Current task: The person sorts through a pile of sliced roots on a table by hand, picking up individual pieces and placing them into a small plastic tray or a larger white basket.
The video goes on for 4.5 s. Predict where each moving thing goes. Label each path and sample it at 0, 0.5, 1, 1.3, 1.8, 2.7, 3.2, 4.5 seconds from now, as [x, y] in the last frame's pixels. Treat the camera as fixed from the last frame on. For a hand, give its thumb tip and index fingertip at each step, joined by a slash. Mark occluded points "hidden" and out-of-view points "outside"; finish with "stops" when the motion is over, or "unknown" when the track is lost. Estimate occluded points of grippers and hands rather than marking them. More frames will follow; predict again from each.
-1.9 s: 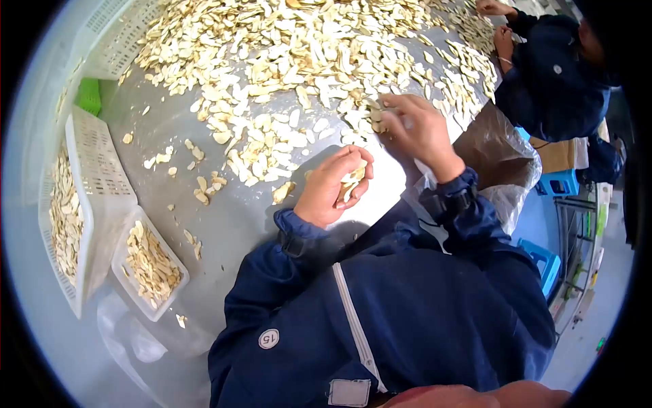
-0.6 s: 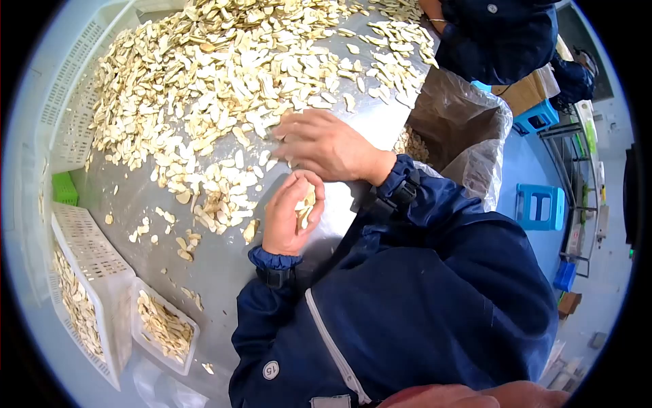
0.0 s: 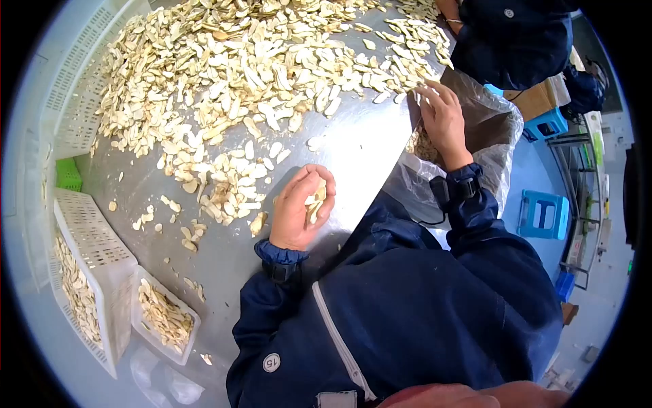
left hand: [312, 174]/[327, 179] [313, 174]/[326, 178] [313, 173]/[326, 178] [303, 167]/[326, 169] [304, 170]/[322, 170] [304, 169]/[322, 173] [326, 183]/[329, 170] [304, 171]/[322, 182]
right hand: [423, 100]/[419, 89] [422, 98]/[422, 85] [375, 82]/[374, 75] [357, 108]/[346, 108] [375, 99]/[370, 92] [367, 105]/[373, 100] [348, 99]/[348, 93] [358, 81]/[347, 70]

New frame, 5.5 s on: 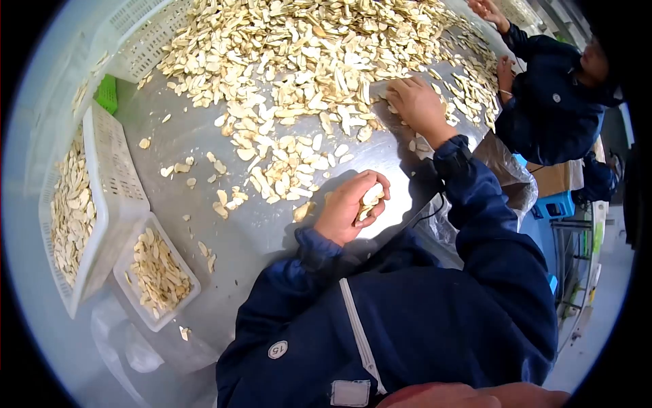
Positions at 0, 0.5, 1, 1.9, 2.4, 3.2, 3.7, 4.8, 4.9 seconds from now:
right hand: [390, 95]/[389, 89] [383, 105]/[388, 99] [253, 133]/[227, 113] [386, 116]/[379, 102] [412, 129]/[401, 108] [404, 137]/[400, 129] [404, 136]/[398, 131] [463, 145]/[463, 130] [448, 145]/[450, 128]

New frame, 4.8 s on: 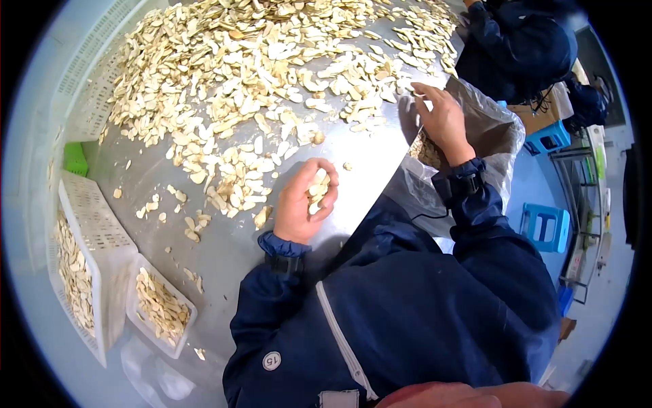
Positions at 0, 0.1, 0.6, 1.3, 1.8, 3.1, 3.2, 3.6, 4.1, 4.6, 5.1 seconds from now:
left hand: [312, 172]/[329, 173] [309, 163]/[328, 173] [308, 164]/[324, 170] [309, 164]/[325, 171] [308, 164]/[324, 170] [309, 162]/[328, 173] [309, 163]/[326, 171] [305, 162]/[327, 167] [306, 161]/[327, 168] [304, 159]/[322, 169] [300, 161]/[318, 170]
right hand: [418, 101]/[414, 85] [398, 106]/[396, 87] [412, 98]/[409, 83] [436, 98]/[425, 86] [410, 85]/[409, 71] [411, 92]/[409, 81] [404, 91]/[402, 85] [378, 94]/[376, 91] [402, 97]/[392, 90] [369, 75]/[368, 70] [401, 94]/[388, 70]

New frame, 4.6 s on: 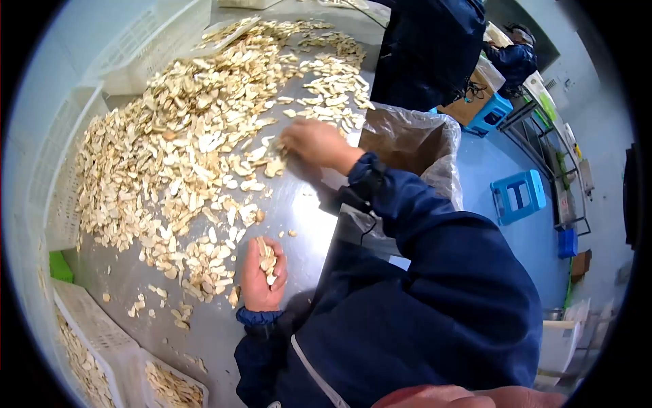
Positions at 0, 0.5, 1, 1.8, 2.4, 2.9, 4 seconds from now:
right hand: [287, 144]/[285, 138] [320, 151]/[302, 133] [351, 152]/[341, 148] [269, 223]/[255, 210] [270, 236]/[260, 227] [273, 232]/[263, 226] [276, 224]/[262, 205]

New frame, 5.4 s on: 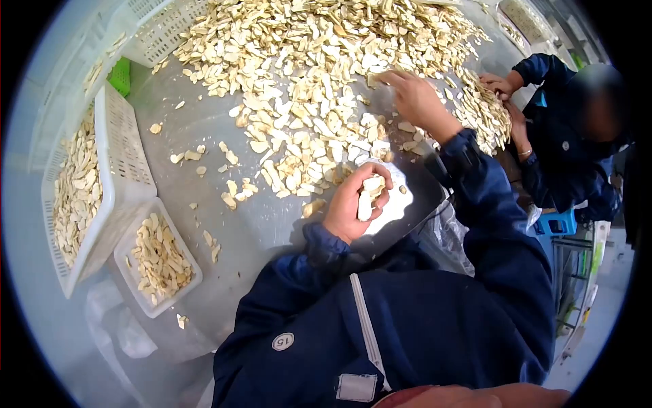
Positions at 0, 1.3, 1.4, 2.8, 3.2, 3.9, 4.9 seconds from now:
right hand: [392, 90]/[377, 77] [377, 137]/[369, 129] [389, 120]/[381, 112] [420, 128]/[417, 111] [445, 114]/[440, 104] [424, 117]/[419, 110] [451, 126]/[451, 116]

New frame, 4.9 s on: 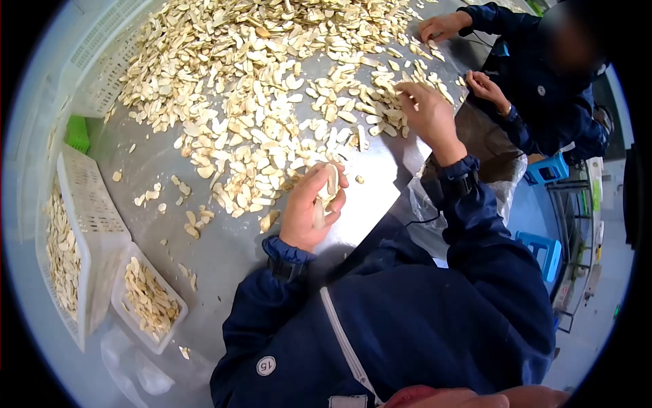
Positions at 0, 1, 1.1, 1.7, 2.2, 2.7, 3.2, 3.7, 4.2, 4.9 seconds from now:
handful of pale root slices: [326, 194] [327, 201] [324, 196] [102, 226] hidden hidden hidden hidden hidden hidden
long pale root slice: hidden hidden hidden hidden hidden hidden [47, 272] [34, 282] [54, 253] hidden
left hand: [319, 169]/[340, 167] [322, 175]/[340, 169] [315, 168]/[335, 170] [91, 231]/[91, 206] [35, 273]/[34, 264] [67, 244]/[61, 241] [48, 284]/[48, 276] [44, 302]/[37, 300] [56, 271]/[48, 267] [99, 266]/[74, 249]
right hand: [399, 99]/[397, 88] [350, 122]/[349, 117] [360, 120]/[359, 112] [368, 159]/[363, 152] [368, 159]/[362, 151] [367, 157]/[363, 149] [366, 155]/[363, 147] [366, 155]/[363, 146] [366, 154]/[365, 146] [385, 146]/[376, 131]

